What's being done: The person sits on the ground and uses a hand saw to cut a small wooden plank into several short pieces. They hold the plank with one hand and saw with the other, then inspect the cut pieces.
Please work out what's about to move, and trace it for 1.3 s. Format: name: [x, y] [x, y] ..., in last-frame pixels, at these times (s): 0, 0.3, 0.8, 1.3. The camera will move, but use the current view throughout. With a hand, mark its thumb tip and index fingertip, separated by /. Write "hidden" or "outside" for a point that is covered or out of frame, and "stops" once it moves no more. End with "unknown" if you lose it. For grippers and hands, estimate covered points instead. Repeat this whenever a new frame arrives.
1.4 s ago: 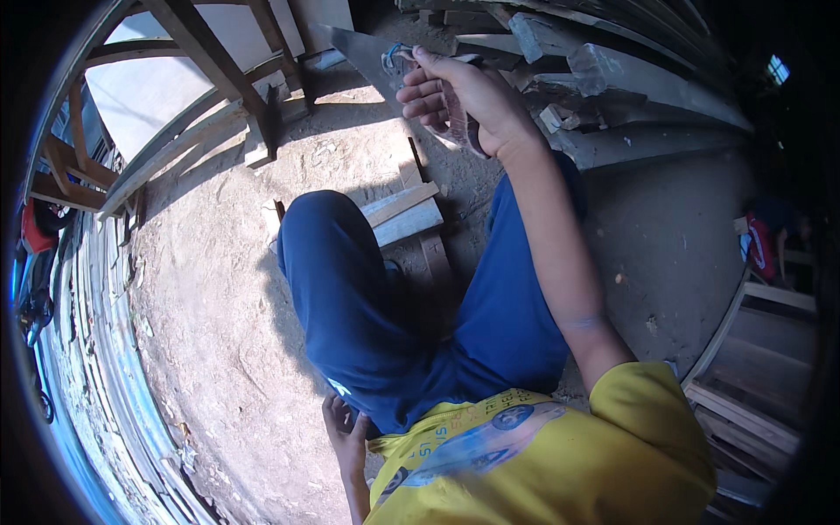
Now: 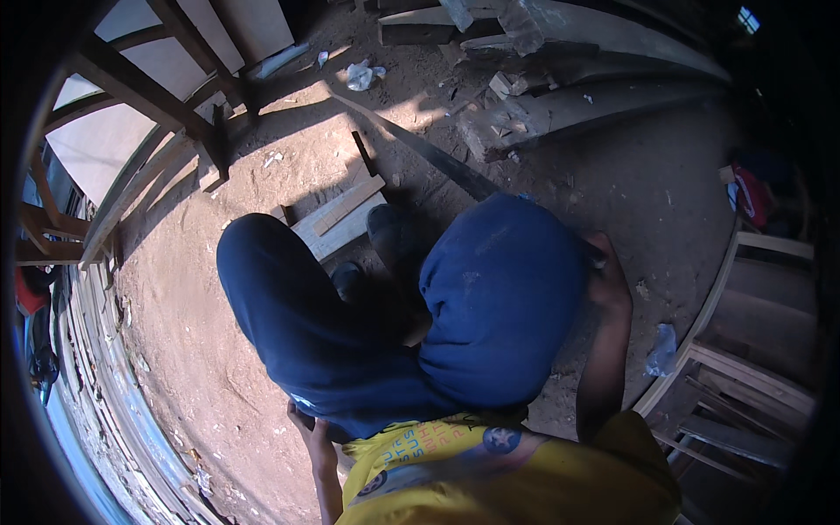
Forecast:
hand saw: [453, 168] [446, 177] [440, 187] [443, 196]
left hand: [323, 412]/[301, 393] [307, 405]/[310, 385] [323, 398]/[314, 387] [356, 425]/[329, 404]
right hand: [568, 253]/[568, 251] [507, 296]/[515, 295] [482, 316]/[490, 314] [472, 316]/[480, 312]

